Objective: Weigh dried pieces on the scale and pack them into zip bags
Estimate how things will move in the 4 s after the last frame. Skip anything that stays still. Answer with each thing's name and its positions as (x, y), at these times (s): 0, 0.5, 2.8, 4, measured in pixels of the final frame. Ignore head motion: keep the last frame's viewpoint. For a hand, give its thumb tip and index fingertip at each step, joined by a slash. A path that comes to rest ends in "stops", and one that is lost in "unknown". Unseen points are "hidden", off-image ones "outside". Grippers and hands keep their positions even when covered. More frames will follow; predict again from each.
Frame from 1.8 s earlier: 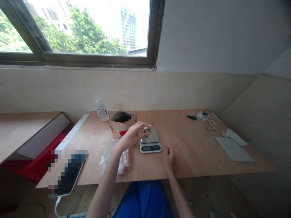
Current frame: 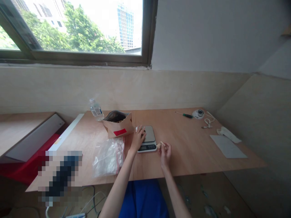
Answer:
bunch of small pale dried pieces: (159, 146) (149, 136) stops
left hand: (145, 134)/(146, 128) (141, 137)/(146, 133) (115, 120)/(115, 119) (142, 139)/(145, 134)
right hand: (163, 145)/(163, 144) (151, 132)/(150, 131) (167, 142)/(166, 141) (167, 143)/(166, 141)

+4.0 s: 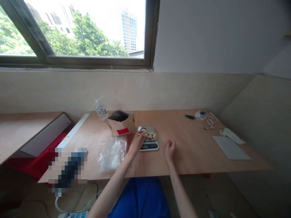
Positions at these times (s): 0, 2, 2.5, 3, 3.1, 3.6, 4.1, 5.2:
left hand: (144, 138)/(147, 133) (119, 120)/(118, 123) (128, 121)/(127, 120) (123, 122)/(127, 122) (122, 120)/(128, 121) (122, 118)/(127, 116) (121, 116)/(124, 117) (123, 157)/(127, 158)
right hand: (168, 142)/(168, 140) (168, 142)/(167, 140) (168, 142)/(167, 140) (167, 142)/(167, 140) (167, 141)/(167, 140) (159, 142)/(158, 140) (145, 140)/(144, 135) (153, 126)/(152, 125)

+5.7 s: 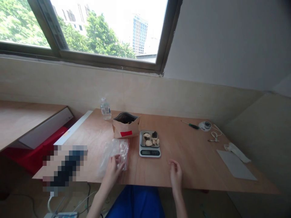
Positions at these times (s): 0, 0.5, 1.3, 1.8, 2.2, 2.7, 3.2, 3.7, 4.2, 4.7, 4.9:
clear zip bag: (116, 154) (116, 156) (126, 158) (133, 161) (131, 158) (132, 152) (133, 154) (137, 154) stops
bunch of small pale dried pieces: (156, 142) (156, 142) (156, 142) (156, 142) (156, 142) (155, 142) (159, 144) (143, 145) hidden hidden hidden
pale oval dried slices: (149, 143) (149, 143) (149, 143) (149, 143) (149, 143) (149, 143) (149, 143) (149, 143) (149, 143) (148, 141) (138, 145)
left hand: (123, 161)/(120, 157) (121, 158)/(119, 159) (131, 167)/(134, 159) (128, 166)/(131, 159) (124, 159)/(125, 154) (129, 151)/(128, 145) (129, 149)/(129, 153) (133, 149)/(134, 151) (131, 151)/(132, 157) stops
right hand: (172, 163)/(170, 162) (135, 175)/(131, 177) (135, 168)/(132, 165) (139, 166)/(135, 170) (147, 163)/(143, 161) (156, 145)/(155, 138) (159, 145)/(159, 141) (144, 143)/(145, 138) (149, 143)/(149, 138) (147, 143)/(148, 139) (140, 149)/(139, 144)

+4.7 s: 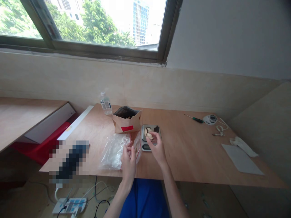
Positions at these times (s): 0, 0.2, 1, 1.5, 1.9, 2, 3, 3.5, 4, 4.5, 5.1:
clear zip bag: (136, 149) (137, 150) (137, 153) (137, 155) (137, 152) (137, 152) (136, 153) (136, 153) stops
round pale dried slice with dark rim: (149, 130) (149, 130) (149, 130) (149, 130) (149, 130) (149, 130) (147, 131) (137, 153) stops
pale oval dried slices: (150, 136) (139, 141) (144, 148) (137, 145) (139, 145) (140, 145) hidden hidden hidden hidden hidden
dark dried piece: (156, 129) (156, 129) (156, 129) (156, 129) (156, 129) (156, 129) (156, 129) (156, 129) (155, 130) (150, 134) hidden
left hand: (134, 146)/(134, 152) (133, 147)/(134, 150) (135, 152)/(136, 155) (133, 151)/(134, 154) (139, 154)/(140, 152) (139, 155)/(140, 154) (131, 152)/(132, 157) stops
right hand: (148, 138)/(149, 133) (141, 144)/(140, 139) (141, 144)/(143, 145) (137, 147)/(139, 147) (140, 147)/(142, 149) (139, 146)/(142, 149) (147, 132)/(146, 129) (151, 134)/(144, 136) (153, 131)/(153, 125) (152, 133)/(148, 131) (143, 137)/(138, 134)

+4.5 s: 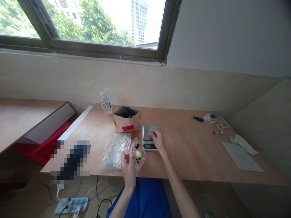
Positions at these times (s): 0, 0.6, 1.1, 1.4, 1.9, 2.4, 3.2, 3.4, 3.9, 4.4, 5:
clear zip bag: (138, 154) (139, 155) (138, 154) (137, 154) (141, 156) (142, 160) (144, 157) (144, 158) (146, 165) (146, 162) (150, 158)
round pale dried slice with dark rim: (138, 154) (139, 154) (138, 154) (137, 154) (142, 154) (141, 158) (147, 153) (148, 153) (149, 160) (150, 158) (153, 155)
bunch of small pale dried pieces: hidden hidden hidden hidden hidden hidden (149, 164) (150, 164) (154, 172) (154, 169) (157, 165)
pale oval dried slices: hidden hidden hidden hidden hidden hidden (136, 161) (136, 162) (138, 175) (139, 168) (143, 163)
left hand: (132, 152)/(133, 156) (133, 151)/(134, 155) (133, 152)/(134, 155) (131, 151)/(134, 152) (135, 150)/(132, 144) (133, 148)/(130, 145) (135, 148)/(136, 149) (135, 148)/(136, 151) (134, 148)/(134, 155) (135, 148)/(135, 154) (128, 154)/(130, 151)
right hand: (153, 132)/(149, 130) (145, 136)/(140, 134) (136, 163)/(141, 143) (133, 168)/(138, 143) (145, 156)/(142, 144) (145, 160)/(140, 148) (154, 147)/(149, 147) (155, 147)/(150, 149) (155, 152)/(150, 155) (156, 151)/(154, 153) (160, 150)/(158, 150)

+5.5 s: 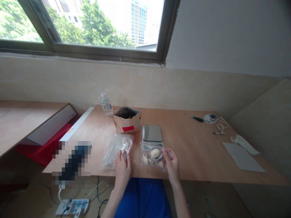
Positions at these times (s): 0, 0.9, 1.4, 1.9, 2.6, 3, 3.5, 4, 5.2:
clear zip bag: (153, 156) (146, 163) (149, 166) (153, 167) (151, 165) (151, 165) (150, 164) (149, 164) (146, 161)
round pale dried slice with dark rim: (156, 154) (141, 159) (142, 162) (149, 163) (147, 160) (148, 161) (146, 161) (144, 164) (140, 161)
bunch of small pale dried pieces: (159, 163) (150, 170) (150, 174) (159, 172) (156, 170) (156, 170) (155, 170) (153, 170) (149, 165)
pale oval dried slices: (145, 159) hidden hidden (144, 174) hidden hidden hidden hidden hidden
left hand: (128, 157)/(127, 151) (134, 148)/(137, 152) (136, 150)/(140, 152) (140, 156)/(140, 156) (137, 154)/(138, 155) (137, 154)/(138, 154) (136, 153)/(137, 155) (138, 153)/(138, 152) (134, 151)/(133, 148)
right hand: (163, 150)/(163, 151) (154, 160)/(152, 158) (161, 159)/(157, 159) (170, 155)/(168, 155) (170, 157)/(168, 157) (170, 157)/(168, 157) (169, 157)/(167, 156) (164, 157)/(161, 156) (158, 154)/(157, 154)

